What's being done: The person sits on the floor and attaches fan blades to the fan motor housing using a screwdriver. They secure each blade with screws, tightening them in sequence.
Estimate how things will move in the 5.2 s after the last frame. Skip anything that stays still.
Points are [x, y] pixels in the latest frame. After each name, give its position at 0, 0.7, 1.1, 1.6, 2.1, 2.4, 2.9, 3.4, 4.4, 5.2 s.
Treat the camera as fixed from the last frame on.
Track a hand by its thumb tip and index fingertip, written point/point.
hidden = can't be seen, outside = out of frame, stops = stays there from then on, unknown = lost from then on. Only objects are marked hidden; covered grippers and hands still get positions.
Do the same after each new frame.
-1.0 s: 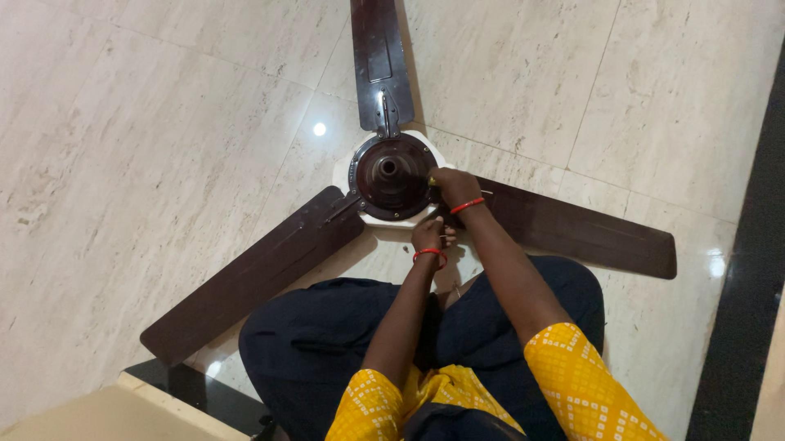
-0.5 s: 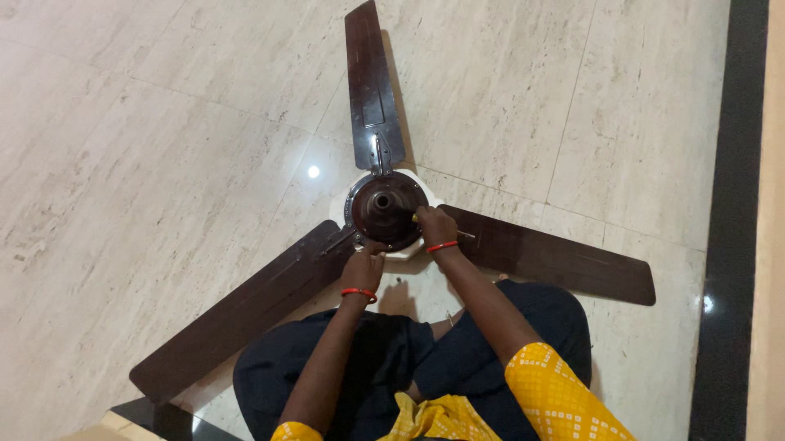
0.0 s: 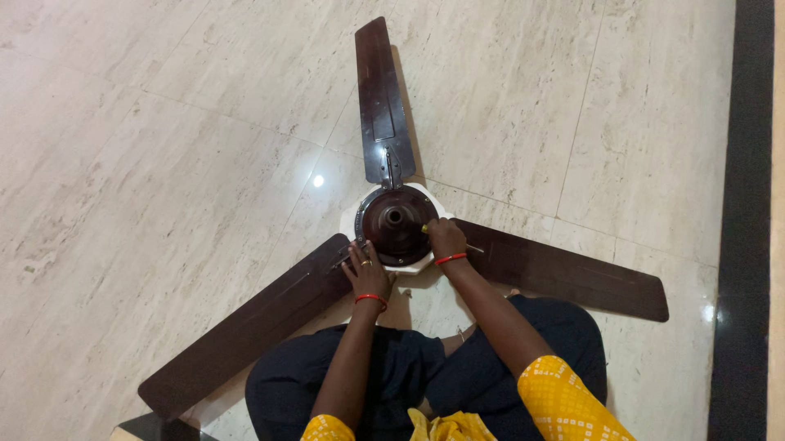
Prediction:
yellow-handled screwdriver: [432, 230] [434, 228] [436, 231] [436, 231] [439, 224] [463, 200] [452, 219] [444, 216] [448, 214] [436, 218]
right hand: [435, 229]/[435, 230] [423, 231]/[434, 225] [438, 230]/[436, 229] [438, 229]/[435, 228] [428, 232]/[439, 219] [454, 194]/[457, 194] [454, 213]/[457, 209] [444, 211]/[450, 205] [450, 210]/[450, 204] [441, 218]/[429, 200]

